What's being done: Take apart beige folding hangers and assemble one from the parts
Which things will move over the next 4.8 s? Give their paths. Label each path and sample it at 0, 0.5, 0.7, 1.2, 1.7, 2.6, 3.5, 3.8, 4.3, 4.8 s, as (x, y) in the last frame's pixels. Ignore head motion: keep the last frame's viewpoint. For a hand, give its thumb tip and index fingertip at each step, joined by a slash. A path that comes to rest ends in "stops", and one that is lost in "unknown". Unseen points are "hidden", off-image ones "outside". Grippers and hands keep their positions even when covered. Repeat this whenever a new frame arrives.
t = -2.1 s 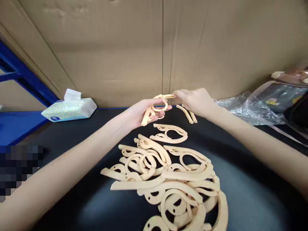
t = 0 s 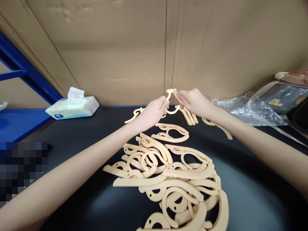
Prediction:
beige folding hanger: (179, 100) (185, 88) (171, 92) (169, 99) (197, 95) (202, 110) (195, 105) (193, 109) hidden hidden
beige folding hanger: (172, 133) (172, 133) (172, 133) (172, 133) (172, 133) (172, 133) (177, 129) (180, 130) (179, 124) (182, 100)
left hand: (168, 102)/(167, 110) (168, 94)/(174, 112) (161, 98)/(165, 99) (163, 97)/(166, 103) (151, 99)/(150, 107) (160, 125)/(161, 125) (167, 113)/(169, 113) (170, 120)/(170, 116) (170, 111)/(170, 111) (165, 89)/(168, 101)
right hand: (181, 97)/(179, 101) (199, 73)/(200, 62) (183, 93)/(181, 89) (178, 105)/(174, 105) (198, 87)/(192, 92) (205, 115)/(203, 109) (203, 108)/(198, 105) (196, 110)/(196, 110) (181, 115)/(177, 116) (181, 90)/(176, 92)

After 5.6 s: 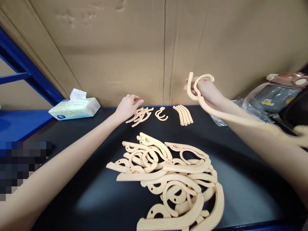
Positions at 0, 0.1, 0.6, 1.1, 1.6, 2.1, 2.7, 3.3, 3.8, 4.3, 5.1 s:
beige folding hanger: (205, 103) (188, 103) (159, 93) (163, 101) (161, 106) (166, 110) (160, 110) (163, 110) (170, 99) (173, 88) (200, 115)
beige hanger arm piece: hidden hidden hidden hidden hidden (189, 107) (195, 115) (190, 114) (190, 114) (190, 114) hidden
left hand: (144, 98)/(142, 102) (143, 91)/(148, 103) (156, 97)/(158, 97) (167, 103)/(168, 108) (162, 97)/(164, 103) (175, 101)/(176, 105) (164, 91)/(165, 98) (167, 93)/(170, 98) (168, 93)/(178, 89) unknown
right hand: (190, 78)/(187, 84) (193, 76)/(192, 81) (178, 95)/(180, 89) (178, 99)/(177, 94) (177, 97)/(182, 98) (189, 100)/(195, 107) (191, 111)/(197, 115) (186, 107)/(188, 105) (166, 96)/(166, 92) (175, 89)/(176, 96) (176, 98)/(174, 104)

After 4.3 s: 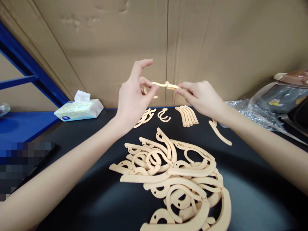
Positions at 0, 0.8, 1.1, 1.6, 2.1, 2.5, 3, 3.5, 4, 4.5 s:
beige folding hanger: (176, 89) (203, 116) (193, 113) (176, 96) (174, 88) (169, 99) (168, 103) (183, 102) (200, 109) hidden
beige folding hanger: (167, 145) (167, 145) (167, 145) (167, 145) (167, 145) (167, 145) (167, 145) (167, 145) (167, 145) (175, 143)
beige hanger hook: hidden (167, 112) (168, 117) (171, 119) stops
right hand: (178, 90)/(179, 96) (179, 98)/(177, 105) (190, 85)/(190, 83) (188, 93)/(193, 90) (189, 86)/(196, 83) (179, 99)/(174, 98) (176, 107)/(176, 107) (180, 97)/(178, 104) (202, 111)/(202, 110) (183, 122)/(182, 124)

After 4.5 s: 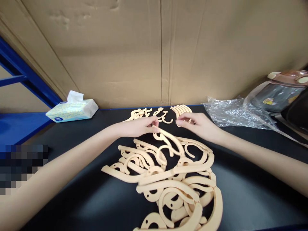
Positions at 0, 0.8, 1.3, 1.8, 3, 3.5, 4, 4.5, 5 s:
beige folding hanger: (169, 144) (183, 120) (158, 97) (158, 114) hidden (174, 108) (168, 87) (167, 95) (178, 108)
beige hanger arm piece: hidden hidden hidden hidden (193, 109) (190, 107) (186, 105) stops
left hand: (162, 130)/(157, 131) (151, 91)/(149, 102) (149, 98)/(156, 108) (167, 118)/(165, 114) unknown
right hand: (178, 123)/(177, 125) (160, 97)/(160, 102) (184, 83)/(191, 81) (177, 108)/(171, 106) (191, 105)/(192, 104) (171, 96)/(171, 103) (170, 84)/(167, 88) (173, 96)/(172, 101) (186, 86)/(189, 83)

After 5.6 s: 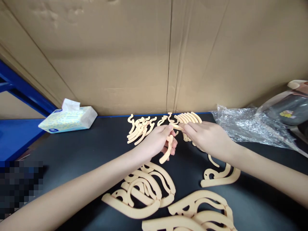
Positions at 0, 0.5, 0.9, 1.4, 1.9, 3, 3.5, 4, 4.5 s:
beige folding hanger: (176, 129) (206, 122) (205, 106) (203, 121) hidden hidden hidden hidden hidden
beige folding hanger: (221, 169) (221, 169) (221, 169) (221, 169) (221, 169) (207, 166) (219, 155) (205, 156) (235, 147)
left hand: (173, 126)/(174, 136) (158, 125)/(155, 132) (165, 137)/(163, 119) (175, 135)/(173, 131) (190, 149)/(182, 150) (197, 149)/(195, 148) (183, 127)/(181, 139) (174, 133)/(175, 143) (145, 119)/(138, 123)
right hand: (191, 130)/(187, 131) (198, 110)/(196, 117) (204, 107)/(206, 104) (212, 127)/(204, 124) (207, 150)/(210, 149) (205, 156)/(202, 150) (200, 128)/(197, 125) (187, 128)/(186, 131) (219, 99)/(216, 90)

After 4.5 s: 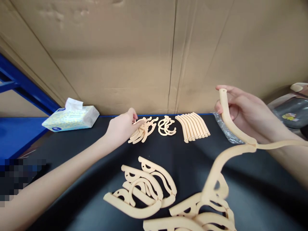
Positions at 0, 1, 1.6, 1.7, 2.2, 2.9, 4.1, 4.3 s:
beige folding hanger: (238, 149) (169, 146) (165, 147) (169, 142) (178, 128) (217, 132) (185, 129) (211, 106)
left hand: (147, 119)/(140, 123) (180, 140)/(175, 152) (174, 126)/(164, 136) (171, 125)/(164, 133) (167, 120)/(168, 127) (170, 124)/(168, 131) (169, 118)/(169, 129) (157, 121)/(154, 129)
right hand: (221, 100)/(219, 91) (191, 120)/(191, 127) (188, 118)/(186, 116) (186, 119)/(187, 116) (175, 127)/(177, 132) (193, 107)/(189, 114) (183, 120)/(179, 126) (205, 98)/(200, 105)

